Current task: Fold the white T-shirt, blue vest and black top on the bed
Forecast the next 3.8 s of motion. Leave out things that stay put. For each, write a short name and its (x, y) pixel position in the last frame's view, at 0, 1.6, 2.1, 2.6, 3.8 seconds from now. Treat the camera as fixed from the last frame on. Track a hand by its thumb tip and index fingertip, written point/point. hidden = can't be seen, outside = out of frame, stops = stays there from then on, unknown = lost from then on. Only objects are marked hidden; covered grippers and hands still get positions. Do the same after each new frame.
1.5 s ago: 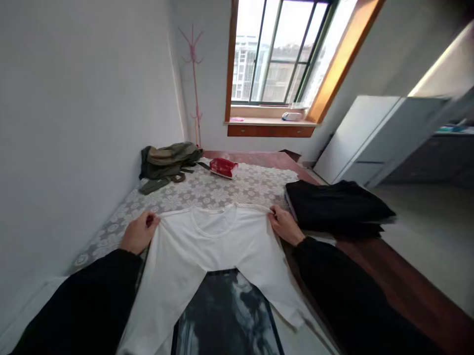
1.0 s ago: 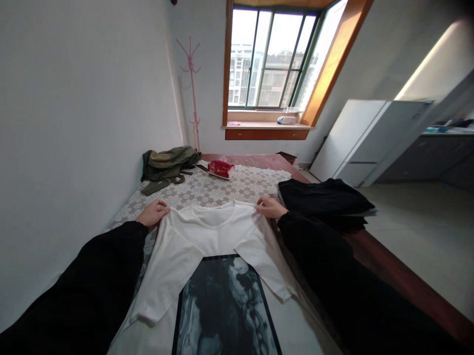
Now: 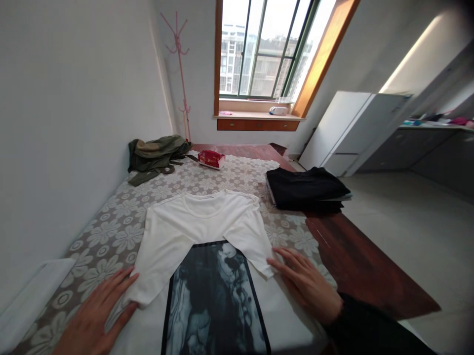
white T-shirt with dark print: (211, 281) hidden hidden (205, 252) (206, 248)

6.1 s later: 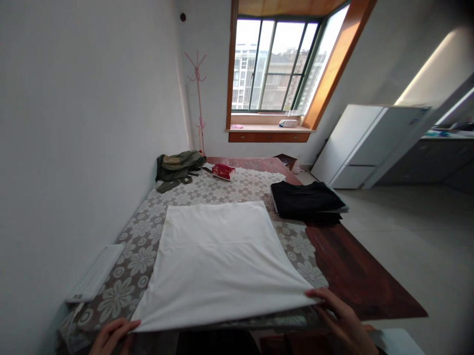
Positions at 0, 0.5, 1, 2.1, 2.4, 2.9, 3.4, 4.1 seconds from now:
white T-shirt with dark print: (219, 260) (217, 231) (216, 224) stops
right hand: (315, 307)/(308, 299) (272, 206)/(270, 209) (262, 198)/(261, 198) (252, 201)/(252, 193) (245, 206)/(246, 202) (244, 206)/(243, 199) (219, 233)/(215, 217) (225, 214)/(218, 207)

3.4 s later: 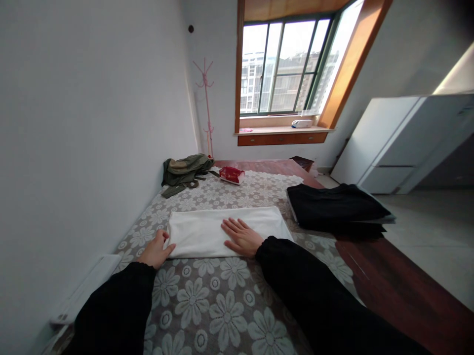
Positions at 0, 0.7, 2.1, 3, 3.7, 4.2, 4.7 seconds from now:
white T-shirt with dark print: (221, 233) (221, 233) (248, 228) (244, 228) (257, 208) (304, 190) (312, 193)
left hand: (173, 243)/(168, 239) (171, 244)/(175, 229) (235, 250)/(242, 233) stops
right hand: (225, 246)/(221, 227) (232, 224)/(224, 215) (275, 231)/(264, 210) (269, 226)/(270, 217) (280, 193)/(270, 191) (338, 179)/(320, 172) (347, 193)/(330, 181)

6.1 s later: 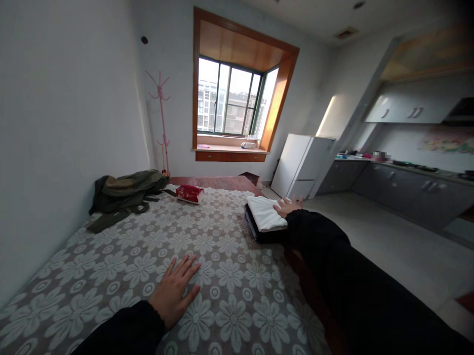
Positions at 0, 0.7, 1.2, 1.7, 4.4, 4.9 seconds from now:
blue marathon vest: hidden hidden hidden hidden (90, 214) (105, 220)
right hand: (274, 205)/(276, 201) (249, 203)/(251, 203) (249, 204)/(251, 203) (270, 247)/(272, 244) (132, 242)/(139, 222) (143, 222)/(144, 224)

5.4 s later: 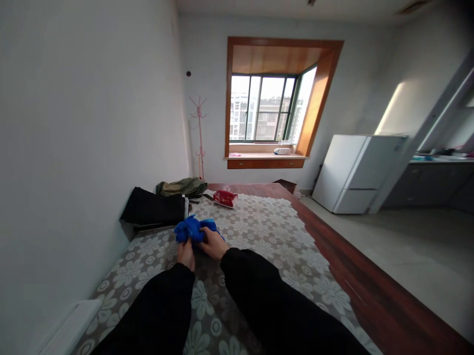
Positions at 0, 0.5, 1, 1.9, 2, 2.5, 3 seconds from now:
blue marathon vest: (196, 230) (220, 260) (222, 251) (229, 249) (228, 248) (233, 250) (235, 292)
left hand: (194, 234)/(194, 232) (163, 268)/(168, 263) (177, 236)/(170, 228) (186, 235)/(186, 232) (185, 234)/(185, 233) (176, 245)/(174, 244) (180, 247)/(179, 247)
right hand: (198, 245)/(199, 234) (284, 252)/(279, 252) (276, 236)/(270, 227) (272, 230)/(267, 227) (274, 229)/(269, 228) (293, 233)/(287, 234) (282, 244)/(279, 241)

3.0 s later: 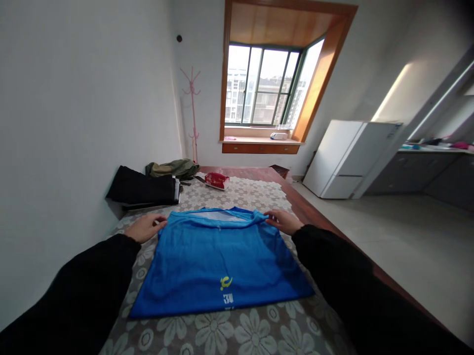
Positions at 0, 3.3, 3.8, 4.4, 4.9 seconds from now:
blue marathon vest: (219, 262) hidden hidden (221, 289) (220, 266)

